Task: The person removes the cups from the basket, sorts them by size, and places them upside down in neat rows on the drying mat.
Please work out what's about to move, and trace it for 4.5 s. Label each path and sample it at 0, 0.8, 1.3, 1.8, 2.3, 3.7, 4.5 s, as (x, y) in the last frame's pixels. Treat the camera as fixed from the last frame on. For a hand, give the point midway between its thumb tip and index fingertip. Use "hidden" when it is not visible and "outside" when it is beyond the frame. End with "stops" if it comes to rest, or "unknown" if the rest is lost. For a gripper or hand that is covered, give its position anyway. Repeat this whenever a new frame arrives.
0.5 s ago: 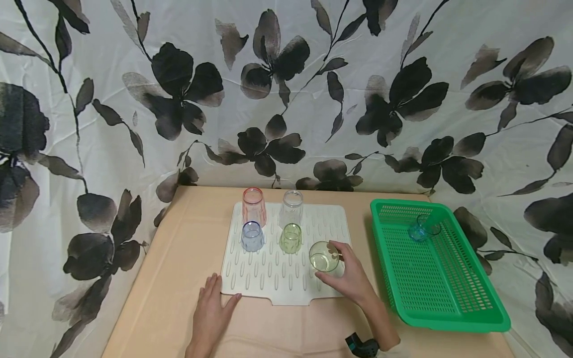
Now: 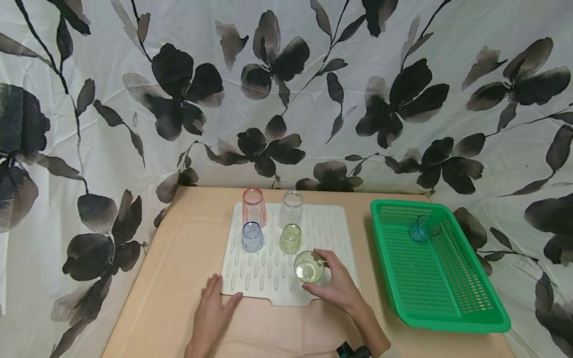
large green drinking glass: (309, 267) (297, 277) (293, 283) (291, 287) (291, 287) (284, 285) (275, 277)
left hand: (226, 287) (278, 291) (289, 286) (292, 291) (292, 290) (246, 291) (223, 290)
right hand: (307, 271) (294, 280) (290, 286) (289, 288) (286, 292) (286, 281) (272, 274)

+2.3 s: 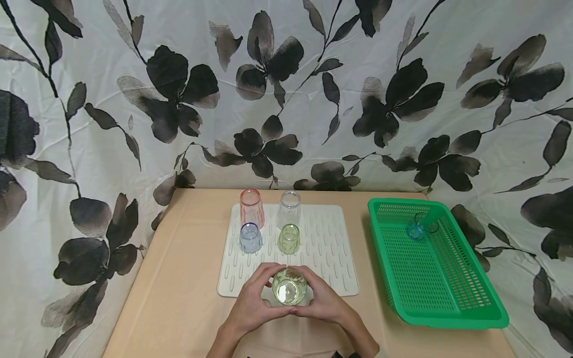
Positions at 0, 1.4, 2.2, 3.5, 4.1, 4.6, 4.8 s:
large green drinking glass: (289, 286) (282, 285) (273, 277) (250, 261) stops
left hand: (290, 290) (245, 292) (221, 291) stops
right hand: (284, 292) (284, 281) (270, 275) (246, 260) stops

